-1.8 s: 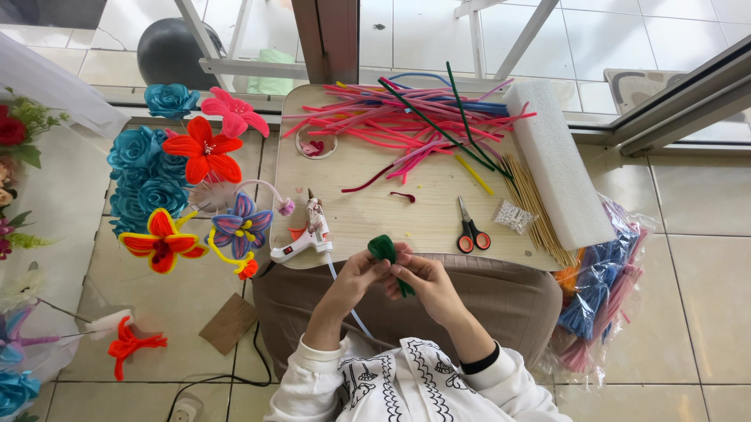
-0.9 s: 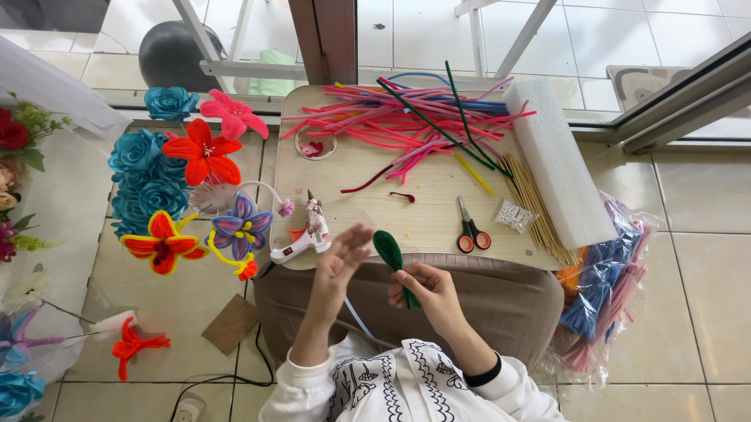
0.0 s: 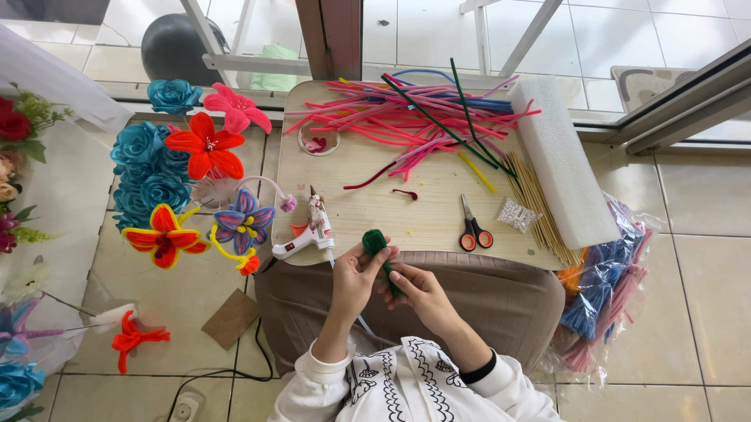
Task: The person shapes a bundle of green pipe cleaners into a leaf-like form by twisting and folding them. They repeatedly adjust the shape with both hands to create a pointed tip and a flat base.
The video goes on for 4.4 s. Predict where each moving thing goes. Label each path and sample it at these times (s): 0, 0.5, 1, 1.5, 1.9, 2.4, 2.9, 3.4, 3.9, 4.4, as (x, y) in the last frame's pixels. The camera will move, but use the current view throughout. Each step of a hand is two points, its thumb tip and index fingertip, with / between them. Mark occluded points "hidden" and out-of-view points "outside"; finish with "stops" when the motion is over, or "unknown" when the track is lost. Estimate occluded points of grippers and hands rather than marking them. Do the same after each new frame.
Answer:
left hand: (391, 252)/(392, 238) (389, 257)/(394, 240) (382, 247)/(382, 241) (383, 243)/(378, 237) (382, 244)/(377, 243) (371, 239)/(384, 223) (356, 228)/(376, 228) (345, 221)/(377, 211) (384, 246)/(386, 233) (362, 238)/(375, 215)

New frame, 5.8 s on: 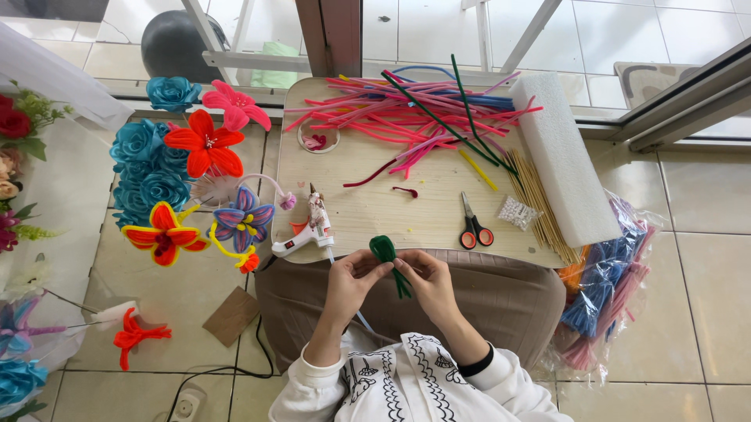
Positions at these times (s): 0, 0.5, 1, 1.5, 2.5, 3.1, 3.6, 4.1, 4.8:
green pipe cleaner leaf bundle: (387, 257) (386, 257) (389, 256) (388, 251) (385, 269) (388, 257) (393, 251) (389, 264) (405, 278)
left hand: (396, 265)/(392, 256) (388, 264)/(383, 253) (385, 259)/(384, 254) (384, 257)/(387, 252) (385, 254)/(402, 246) (381, 258)/(394, 233) (393, 275)/(395, 242) (403, 263)/(410, 264) (356, 267)/(374, 262)
right hand: (392, 261)/(390, 256) (388, 267)/(389, 263) (386, 263)/(387, 259) (393, 262)/(392, 259) (387, 278)/(387, 275) (390, 270)/(394, 263) (395, 266)/(404, 260) (406, 269)/(412, 282) (418, 270)/(426, 285)

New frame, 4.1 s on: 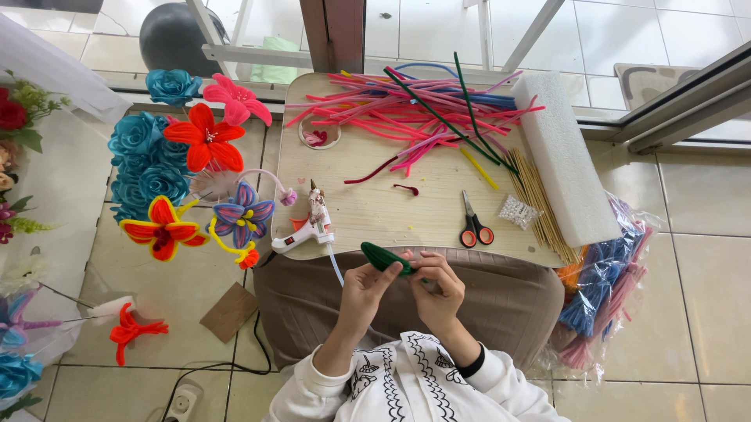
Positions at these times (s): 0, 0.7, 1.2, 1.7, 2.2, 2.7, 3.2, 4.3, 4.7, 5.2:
green pipe cleaner leaf bundle: (391, 261) (407, 276) (414, 280) (416, 282) (417, 281) (417, 282) (413, 284) (398, 252) (399, 267) (388, 277)
left hand: (406, 260)/(413, 262) (358, 264)/(375, 260) (382, 289)/(388, 282) (385, 292)/(369, 276) (384, 304)/(387, 289) (379, 297)/(385, 295) (375, 296)/(381, 289) (399, 263)/(403, 260) (406, 267)/(404, 251) (376, 280)/(378, 270)
right hand: (407, 267)/(413, 279) (420, 267)/(427, 283) (427, 271)/(437, 286) (435, 270)/(437, 285) (430, 270)/(437, 284) (434, 269)/(437, 286) (432, 275)/(433, 288) (417, 261)/(404, 261) (410, 267)/(404, 258) (386, 268)/(395, 271)

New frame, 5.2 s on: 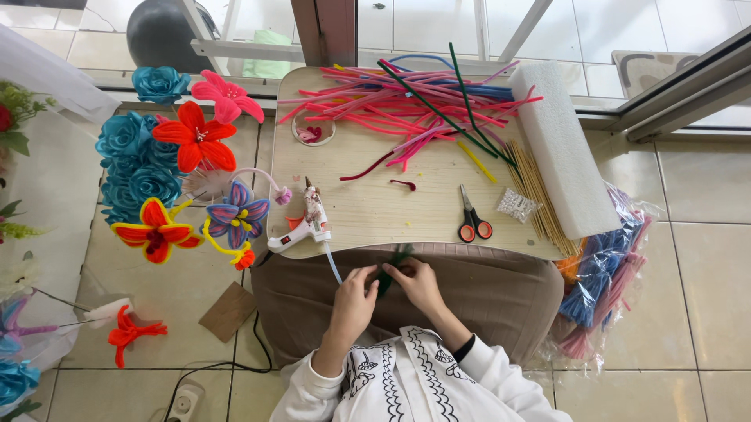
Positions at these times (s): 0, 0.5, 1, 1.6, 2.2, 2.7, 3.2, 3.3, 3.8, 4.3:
green pipe cleaner leaf bundle: (387, 274) (373, 268) (419, 305) (446, 259) (400, 250) (395, 244) (389, 247) (389, 246) (391, 249) (503, 180)
left hand: (375, 278)/(376, 268) (377, 291)/(371, 269) (386, 306)/(388, 287) (375, 298)/(383, 271) (414, 265)/(412, 261) (412, 262)/(409, 251) (412, 268)/(412, 252) (408, 266)/(410, 253) (417, 260)/(416, 252) (407, 254)/(413, 240)
right hand: (384, 265)/(394, 268) (373, 262)/(374, 270) (403, 310)/(407, 298) (453, 273)/(444, 275) (409, 276)/(412, 264) (410, 275)/(411, 262) (418, 266)/(416, 258) (419, 267)/(418, 259) (412, 268)/(413, 256) (487, 213)/(478, 212)

